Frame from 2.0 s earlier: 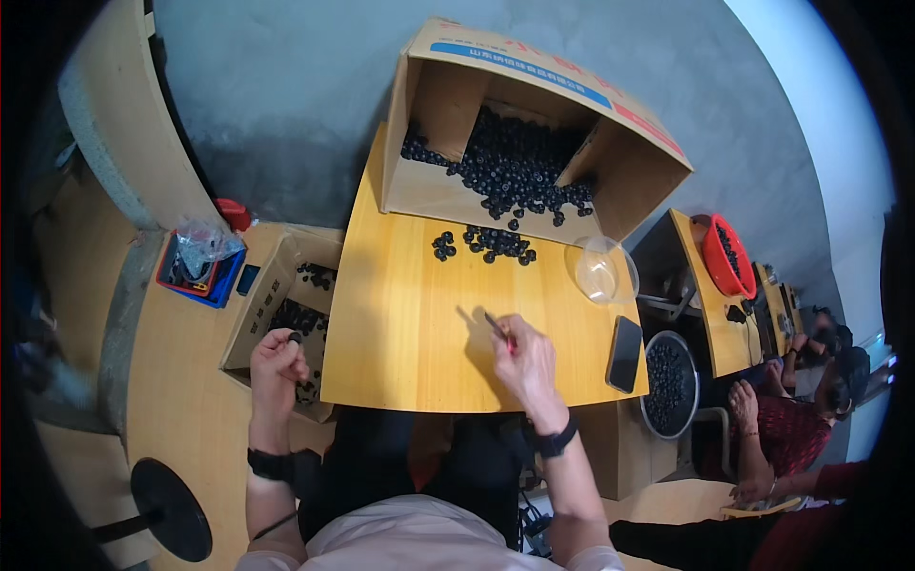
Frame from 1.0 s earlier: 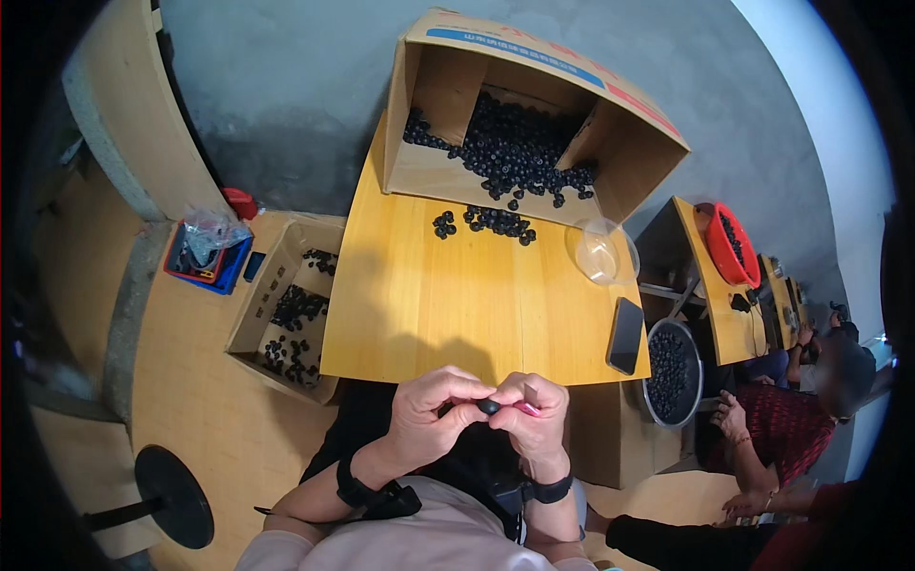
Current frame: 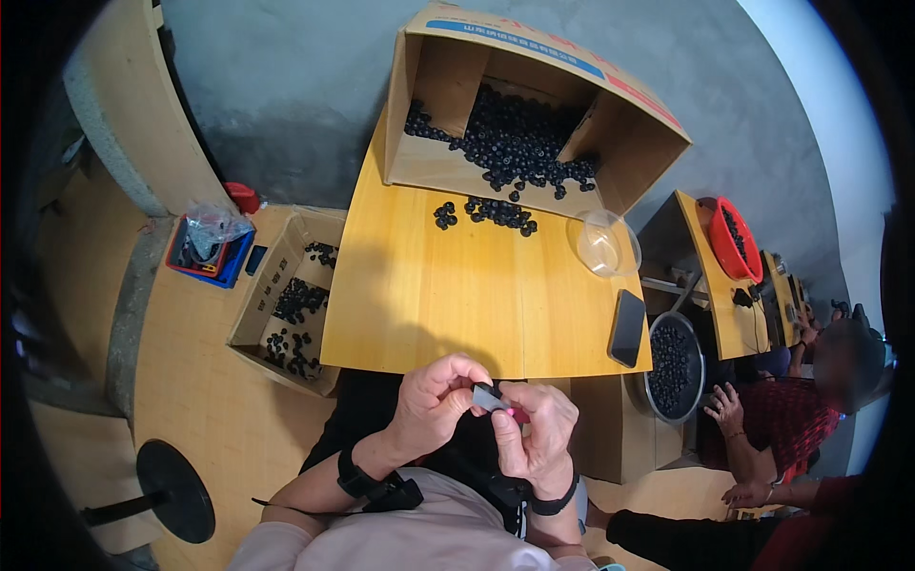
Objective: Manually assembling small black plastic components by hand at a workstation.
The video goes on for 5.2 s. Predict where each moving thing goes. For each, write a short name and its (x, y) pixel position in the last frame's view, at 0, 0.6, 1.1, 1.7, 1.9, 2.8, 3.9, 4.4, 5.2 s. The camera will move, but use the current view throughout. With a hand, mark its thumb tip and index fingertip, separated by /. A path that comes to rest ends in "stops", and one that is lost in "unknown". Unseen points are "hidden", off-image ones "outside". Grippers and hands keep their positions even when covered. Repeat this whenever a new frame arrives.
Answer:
small knife with pink handle: (500, 407) (499, 410) (531, 401) (505, 414) (501, 415) (581, 346) (493, 264) (533, 427) (529, 414)
small black plastic cap: (486, 390) (484, 393) (489, 396) (486, 394) (484, 395) (454, 383) hidden hidden hidden
small black plastic cap: hidden hidden hidden hidden hidden hidden (484, 262) (496, 423) (487, 405)
left hand: (481, 392)/(484, 384) (469, 388)/(481, 383) (491, 397)/(492, 388) (483, 397)/(488, 388) (479, 396)/(486, 388) (452, 385)/(453, 378) (352, 316)/(355, 304) (495, 427)/(499, 420) (485, 405)/(489, 395)
right hand: (499, 408)/(508, 394) (491, 413)/(502, 395) (488, 400)/(501, 395) (496, 415)/(508, 402) (491, 415)/(506, 403) (585, 348)/(585, 347) (478, 266)/(491, 262) (482, 438)/(491, 416) (493, 421)/(507, 404)

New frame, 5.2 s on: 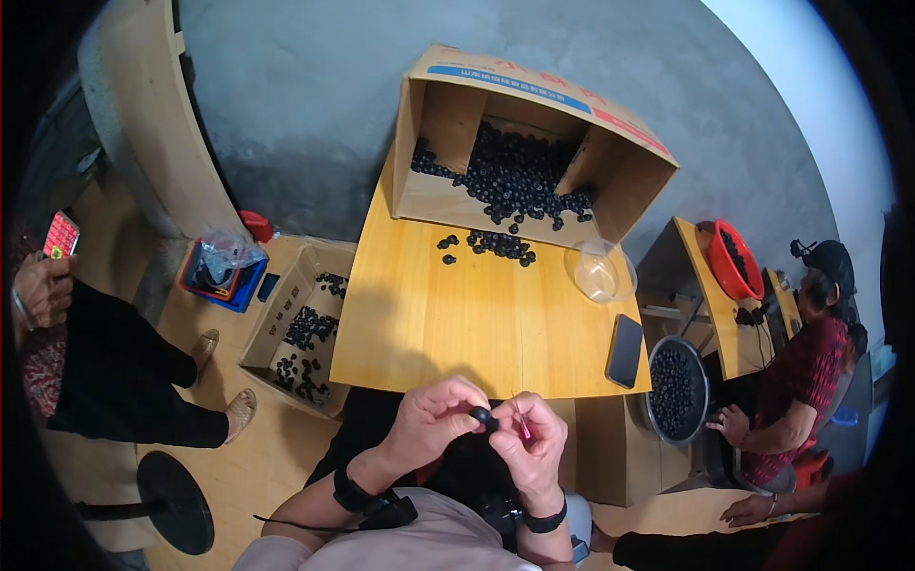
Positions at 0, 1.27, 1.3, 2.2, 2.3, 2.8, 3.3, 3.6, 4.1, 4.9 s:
small knife with pink handle: (522, 425) (498, 445) (498, 445) (481, 326) (466, 289) (477, 291) (508, 419) (506, 418) (495, 434) (494, 434)
small black plastic cap: (482, 417) (480, 429) (480, 429) (324, 333) hidden hidden hidden hidden hidden hidden
small black plastic cap: (449, 258) (449, 258) (449, 258) (449, 258) (449, 258) (468, 291) (476, 411) (473, 422) (469, 411) (477, 418)
left hand: (481, 417)/(484, 408) (479, 429)/(481, 423) (480, 430)/(480, 423) (317, 335)/(324, 328) (290, 326)/(294, 317) (361, 338)/(365, 319) (481, 420)/(479, 409) (473, 423)/(475, 416) (472, 421)/(474, 407) (477, 427)/(478, 413)
right hand: (487, 431)/(501, 417) (485, 445)/(499, 430) (485, 445)/(499, 431) (480, 329)/(483, 317) (465, 295)/(472, 287) (477, 304)/(484, 300) (484, 416)/(487, 410) (481, 419)/(483, 424) (490, 434)/(499, 416) (486, 436)/(496, 420)

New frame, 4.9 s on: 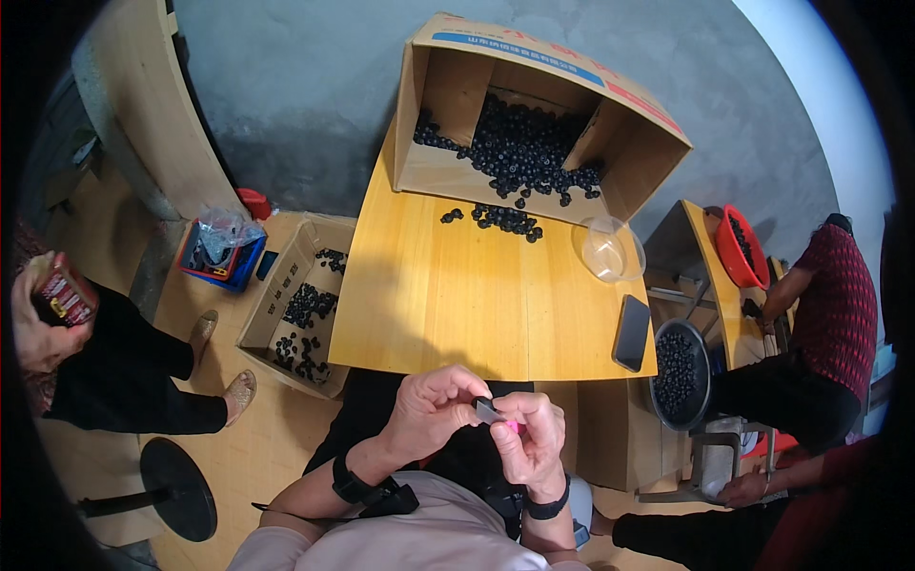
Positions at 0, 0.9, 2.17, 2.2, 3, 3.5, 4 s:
small knife with pink handle: (500, 420) (522, 405) (581, 359) (587, 360) (529, 376) (484, 386) (530, 405)
small black plastic cap: (483, 404) (488, 401) (471, 417) (466, 415) hidden hidden hidden
left hand: (482, 411)/(483, 397) (493, 410)/(490, 398) (475, 415)/(473, 408) (470, 418)/(468, 411) (308, 300)/(302, 287) (467, 386)/(467, 366) (479, 413)/(484, 406)
right hand: (492, 422)/(502, 404) (491, 405)/(502, 416) (568, 373)/(570, 367) (588, 360)/(588, 357) (448, 231)/(453, 219) (468, 382)/(467, 371) (495, 406)/(492, 405)

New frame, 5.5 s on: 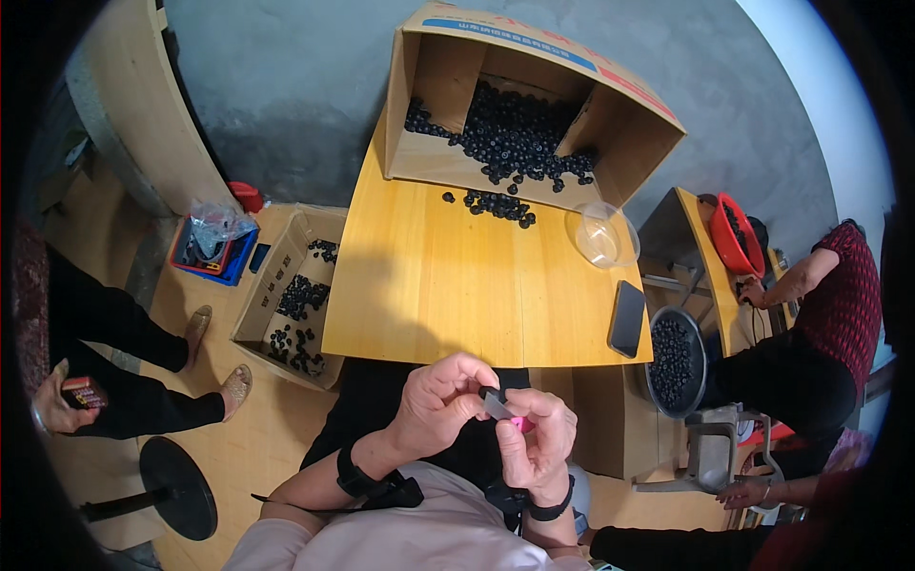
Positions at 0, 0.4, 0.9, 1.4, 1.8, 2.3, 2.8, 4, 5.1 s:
small knife with pink handle: (508, 415) (505, 418) (505, 417) (525, 331) (455, 219) (462, 237) (416, 224) (521, 411) (506, 418)
small black plastic cap: (489, 394) (486, 395) (485, 397) (422, 352) hidden hidden hidden hidden hidden
small black plastic cap: (448, 197) (448, 197) (448, 197) (448, 197) (448, 197) (448, 197) hidden (488, 385) (489, 396)
left hand: (489, 399)/(489, 388) (486, 399)/(484, 390) (478, 396)/(485, 391) (422, 359)/(417, 342) (287, 286)/(269, 278) (360, 307)/(362, 290) (366, 252)/(367, 232) (487, 392)/(498, 383) (491, 398)/(493, 393)
right hand: (501, 418)/(515, 398) (496, 420)/(507, 398) (496, 420)/(505, 402) (518, 335)/(517, 323) (454, 228)/(456, 214) (463, 246)/(469, 238) (421, 231)/(423, 221) (516, 415)/(530, 396) (500, 420)/(514, 413)

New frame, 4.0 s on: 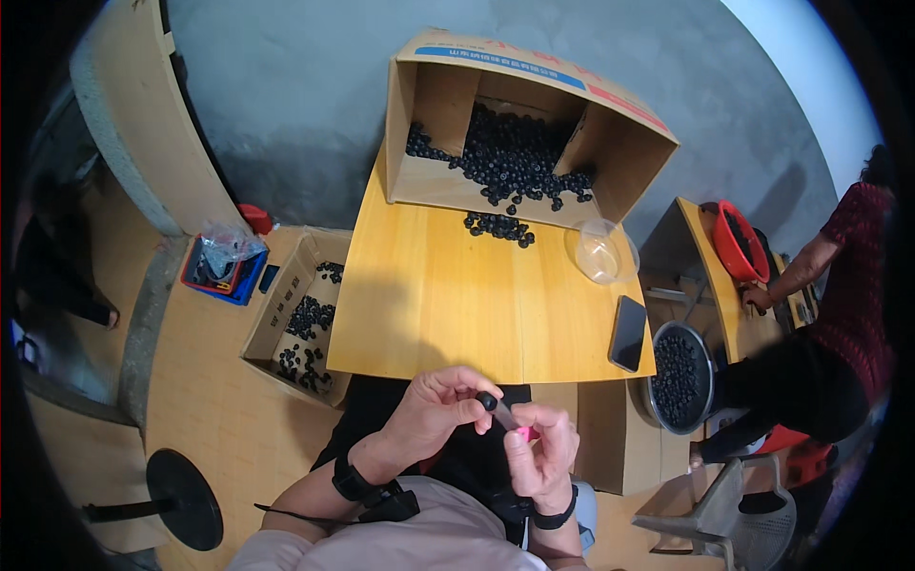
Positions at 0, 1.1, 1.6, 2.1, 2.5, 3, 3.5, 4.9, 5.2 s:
small knife with pink handle: (515, 425) (500, 431) (502, 428) (504, 424) (508, 375) (510, 328) hidden (500, 434) (497, 431)
small black plastic cap: (486, 401) (485, 411) (487, 407) (486, 404) (478, 415) (425, 367) hidden hidden hidden
left hand: (481, 406)/(492, 398) (486, 413)/(487, 408) (483, 413)/(491, 404) (482, 409)/(491, 398) (476, 414)/(482, 411) (428, 375)/(431, 362) (292, 309)/(285, 295) (473, 416)/(478, 407) (474, 417)/(481, 409)
right hand: (510, 429)/(523, 411) (494, 434)/(508, 427) (495, 431)/(510, 424) (495, 428)/(510, 420) (539, 389)/(542, 396) (504, 333)/(510, 329) (479, 249)/(488, 235) (495, 433)/(507, 423) (491, 433)/(504, 427)

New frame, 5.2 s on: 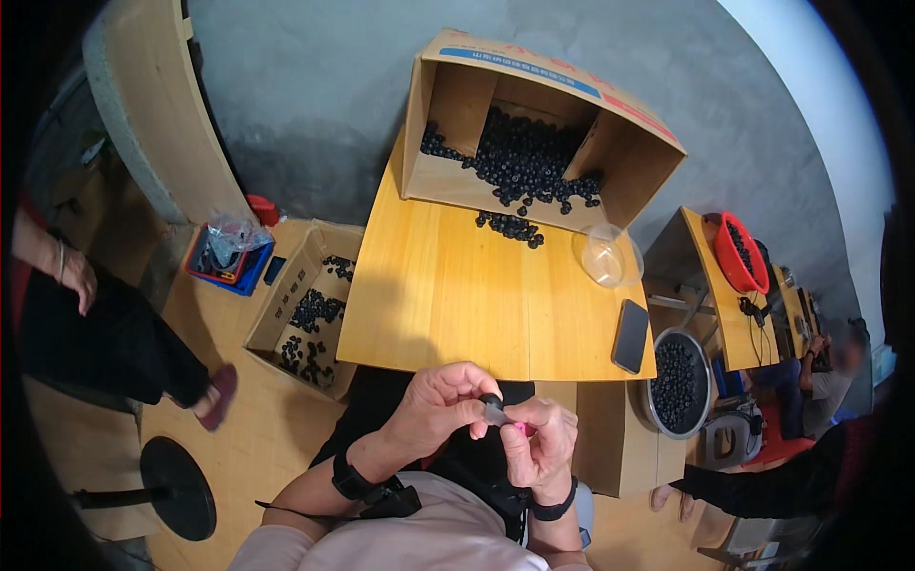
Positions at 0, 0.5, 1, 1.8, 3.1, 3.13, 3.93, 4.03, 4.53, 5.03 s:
small knife with pink handle: (509, 421) (507, 422) (508, 425) hidden (534, 267) (533, 272) (545, 391) (542, 395) (520, 406) (600, 355)
small black plastic cap: hidden hidden hidden hidden hidden hidden (501, 386) (500, 381) (501, 384) (482, 395)
left hand: (487, 406)/(494, 399) (493, 408)/(493, 402) (493, 409)/(494, 403) (483, 412)/(482, 408) (379, 329)/(385, 316) (394, 335)/(400, 320) (498, 387)/(506, 379) (497, 382)/(503, 378) (502, 389)/(502, 379) (483, 395)/(484, 395)
right hand: (503, 423)/(515, 418) (503, 421)/(514, 418) (502, 425)/(515, 420) (572, 369)/(570, 366) (535, 275)/(540, 269) (534, 278)/(539, 273) (514, 385)/(517, 383) (516, 385)/(519, 378) (516, 406)/(521, 398) (600, 357)/(595, 360)

